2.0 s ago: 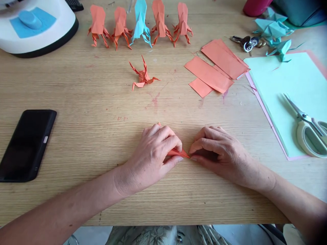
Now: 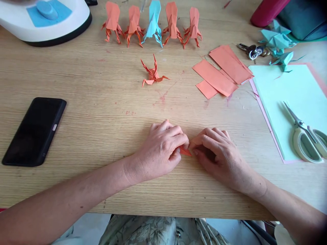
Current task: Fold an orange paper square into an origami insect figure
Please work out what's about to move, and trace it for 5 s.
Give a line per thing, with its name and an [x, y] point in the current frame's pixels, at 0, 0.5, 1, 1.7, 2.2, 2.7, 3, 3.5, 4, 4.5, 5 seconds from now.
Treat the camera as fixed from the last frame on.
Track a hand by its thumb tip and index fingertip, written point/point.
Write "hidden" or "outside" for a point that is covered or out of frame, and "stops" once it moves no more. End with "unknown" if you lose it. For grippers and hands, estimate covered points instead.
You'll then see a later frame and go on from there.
partly folded orange paper: [183, 150] [182, 150] [179, 148] [173, 141] [172, 146] [169, 159] [170, 159] [170, 158] [171, 157] [171, 158] [171, 160]
left hand: [175, 148]/[184, 151] [174, 147]/[184, 151] [164, 147]/[183, 150] [159, 164]/[174, 150] [163, 176]/[171, 150] [159, 183]/[166, 162] [160, 180]/[165, 158] [164, 181]/[169, 162] [165, 184]/[171, 162] [164, 181]/[168, 158] [164, 182]/[166, 156]
right hand: [198, 149]/[193, 152] [204, 161]/[193, 161] [204, 162]/[193, 164] [205, 166]/[189, 164] [205, 170]/[185, 172] [196, 188]/[176, 188] [195, 190]/[175, 187] [194, 190]/[175, 186] [184, 184]/[168, 176] [191, 192]/[177, 187] [190, 197]/[175, 193]

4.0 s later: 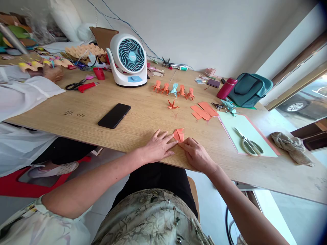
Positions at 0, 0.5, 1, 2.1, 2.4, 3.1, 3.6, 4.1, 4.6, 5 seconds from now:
partly folded orange paper: [179, 135] [179, 136] [179, 136] [183, 136] [185, 136] [187, 129] [182, 124] [178, 126] [182, 122] [182, 120]
left hand: [174, 153]/[178, 142] [173, 151]/[177, 139] [174, 151]/[176, 139] [179, 133]/[176, 131] [183, 136]/[180, 135] [186, 125]/[183, 127] [182, 119]/[180, 119] [182, 125]/[179, 121] [187, 127]/[188, 118] [178, 119]/[181, 120]
right hand: [185, 148]/[177, 145] [189, 153]/[181, 152] [188, 154]/[180, 154] [187, 155]/[180, 153] [187, 155]/[181, 153] [187, 154]/[180, 153] [185, 119]/[184, 120] [184, 116]/[182, 117] [189, 117]/[188, 121] [188, 118]/[189, 120]

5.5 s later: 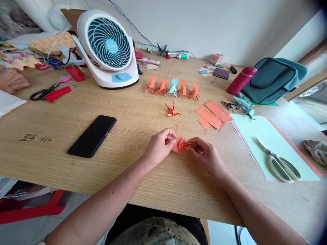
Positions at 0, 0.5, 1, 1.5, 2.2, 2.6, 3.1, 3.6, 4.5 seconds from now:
partly folded orange paper: [180, 146] [184, 154] [184, 156] stops
left hand: [174, 140]/[175, 140] [180, 154]/[183, 153] [178, 154]/[178, 156] [177, 162]/[183, 158] [174, 161]/[182, 159] [182, 158]/[181, 161] [179, 154]/[180, 158] stops
right hand: [187, 148]/[186, 147] [189, 155]/[187, 154] [193, 156]/[189, 158] [190, 160]/[185, 161] [191, 164]/[186, 164] [192, 159]/[189, 162] [192, 155]/[191, 160] [191, 154]/[193, 159] [191, 155]/[193, 157]

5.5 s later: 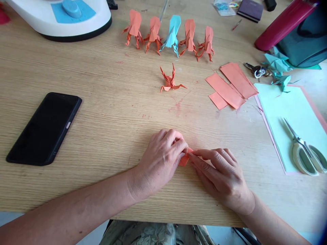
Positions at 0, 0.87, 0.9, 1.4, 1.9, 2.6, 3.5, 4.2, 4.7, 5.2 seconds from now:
partly folded orange paper: [185, 156] [185, 156] [185, 156] [186, 155] [187, 152] [188, 153] [175, 170] [193, 144] [184, 145] [182, 149]
left hand: [183, 150]/[187, 155] [176, 151]/[185, 154] [176, 151]/[185, 154] [175, 153]/[183, 156] [180, 150]/[185, 153] [180, 150]/[183, 152] [178, 167]/[178, 164] [213, 137]/[196, 127] [196, 132]/[182, 132] [191, 135]/[175, 135]
right hand: [199, 164]/[190, 158] [197, 166]/[189, 159] [197, 166]/[189, 159] [198, 167]/[188, 161] [199, 168]/[185, 159] [202, 167]/[196, 165] [223, 154]/[217, 158] [185, 148]/[194, 149] [180, 146]/[189, 155] [178, 144]/[187, 152]

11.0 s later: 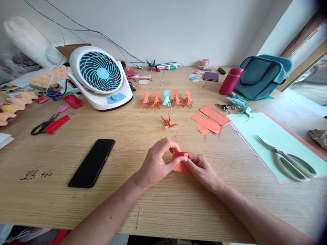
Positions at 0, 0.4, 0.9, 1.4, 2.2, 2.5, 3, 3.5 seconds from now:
left hand: [183, 155]/[179, 156] [184, 158]/[180, 159] [177, 155]/[179, 158] [176, 156]/[179, 161] [178, 155]/[183, 155] [178, 157]/[182, 155] [179, 158]/[185, 156] [178, 155]/[179, 152]
right hand: [182, 158]/[178, 168] [181, 158]/[175, 166] [183, 154]/[180, 165] [185, 153]/[185, 165] [187, 153]/[179, 164] [187, 152]/[182, 164] [187, 152]/[178, 161] [188, 153]/[179, 157]

